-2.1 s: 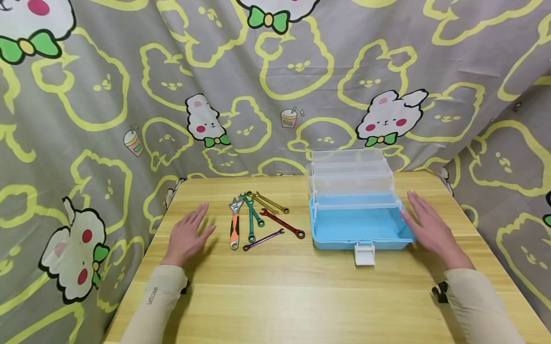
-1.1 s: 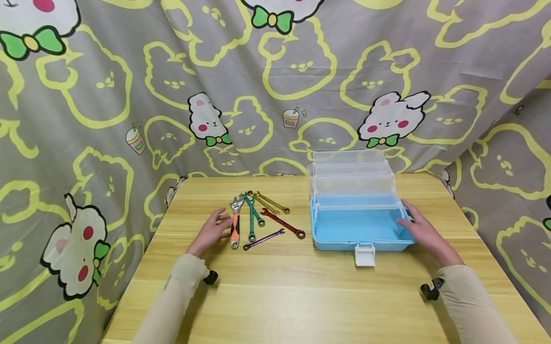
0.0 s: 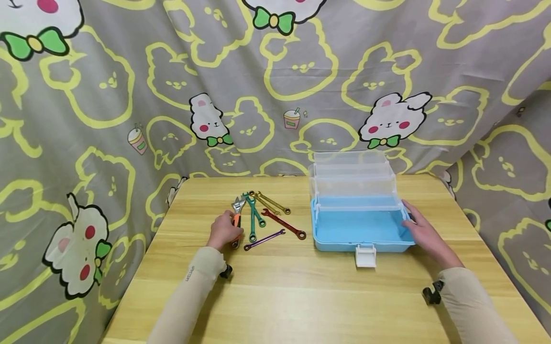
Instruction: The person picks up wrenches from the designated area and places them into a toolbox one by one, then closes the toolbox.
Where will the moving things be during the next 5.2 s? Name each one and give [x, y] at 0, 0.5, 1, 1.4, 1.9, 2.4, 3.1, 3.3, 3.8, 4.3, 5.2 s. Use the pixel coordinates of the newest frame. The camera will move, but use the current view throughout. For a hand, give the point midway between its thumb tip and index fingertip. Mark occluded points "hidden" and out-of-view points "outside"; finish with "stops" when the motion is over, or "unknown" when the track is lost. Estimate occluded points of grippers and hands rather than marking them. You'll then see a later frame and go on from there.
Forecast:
orange-handled adjustable wrench: [237, 222] [237, 220] [235, 220] [233, 222] [232, 217] [237, 212] [240, 211] [242, 211] [246, 212] [250, 212] [251, 211]
left hand: [238, 225] [237, 229] [235, 226] [233, 225] [233, 219] [237, 216] [240, 216] [242, 216] [246, 217] [250, 218] [251, 217]

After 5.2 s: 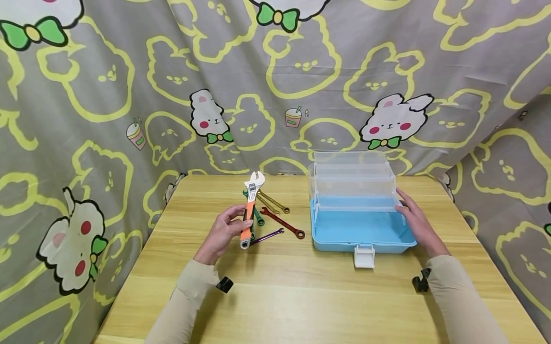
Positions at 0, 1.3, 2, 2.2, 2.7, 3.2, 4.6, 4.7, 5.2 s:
orange-handled adjustable wrench: [251, 209] [305, 209] [314, 210] [315, 209] [315, 208] [322, 201] [340, 189] stops
left hand: [250, 215] [305, 212] [314, 211] [312, 209] [306, 217] [307, 207] [325, 196] stops

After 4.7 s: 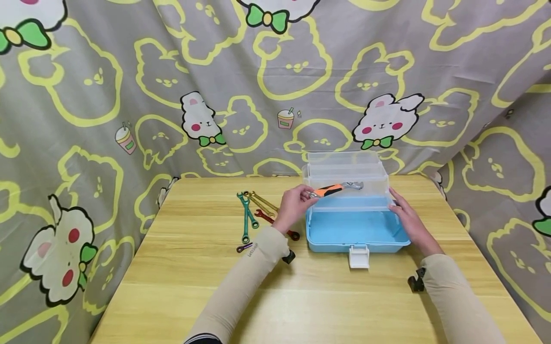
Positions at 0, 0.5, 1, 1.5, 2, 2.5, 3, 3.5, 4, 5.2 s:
left hand: [318, 196] [318, 196] [320, 195] [320, 195] [319, 194] [290, 199] [250, 217] [249, 227] stops

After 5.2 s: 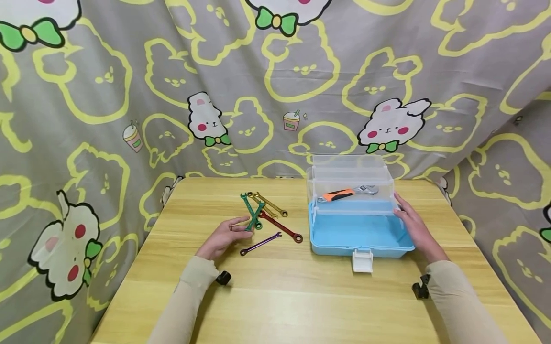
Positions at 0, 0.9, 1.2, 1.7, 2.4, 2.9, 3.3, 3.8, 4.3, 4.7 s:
larger green combination wrench: [256, 216] [255, 206] [258, 207] [270, 210] [285, 215] [300, 217] [310, 215] [319, 216] [322, 211] [325, 208]
left hand: [250, 227] [251, 221] [254, 222] [264, 227] [278, 230] [292, 231] [304, 228] [311, 226] [312, 217] [312, 212]

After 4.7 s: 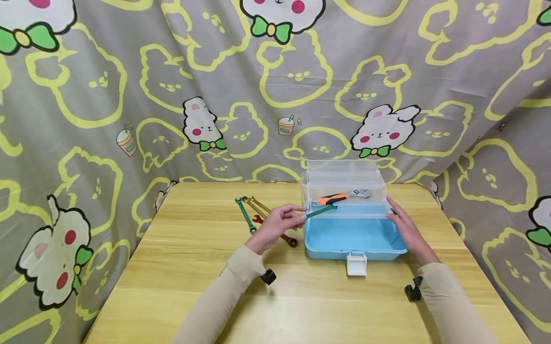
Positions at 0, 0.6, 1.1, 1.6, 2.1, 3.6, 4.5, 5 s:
larger green combination wrench: [319, 211] [324, 208] [331, 205] [336, 204] [340, 205] stops
left hand: [307, 215] [309, 213] [316, 212] [320, 211] [322, 211] [324, 211] [293, 212] [254, 224]

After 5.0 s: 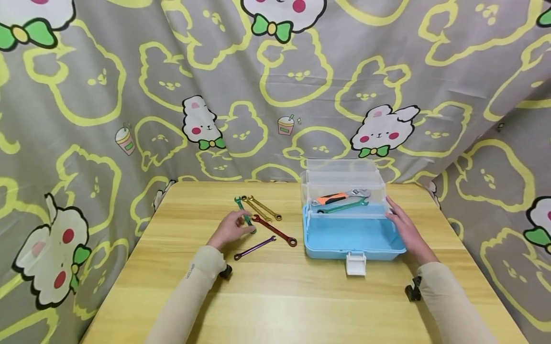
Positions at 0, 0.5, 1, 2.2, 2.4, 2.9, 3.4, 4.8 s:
smaller green combination wrench: [244, 214] [242, 213] [238, 214] [228, 215] [227, 215] [230, 217] [232, 215] [240, 208]
left hand: [253, 223] [249, 233] [238, 230] [215, 233] [215, 231] [218, 228] [220, 231] [232, 225]

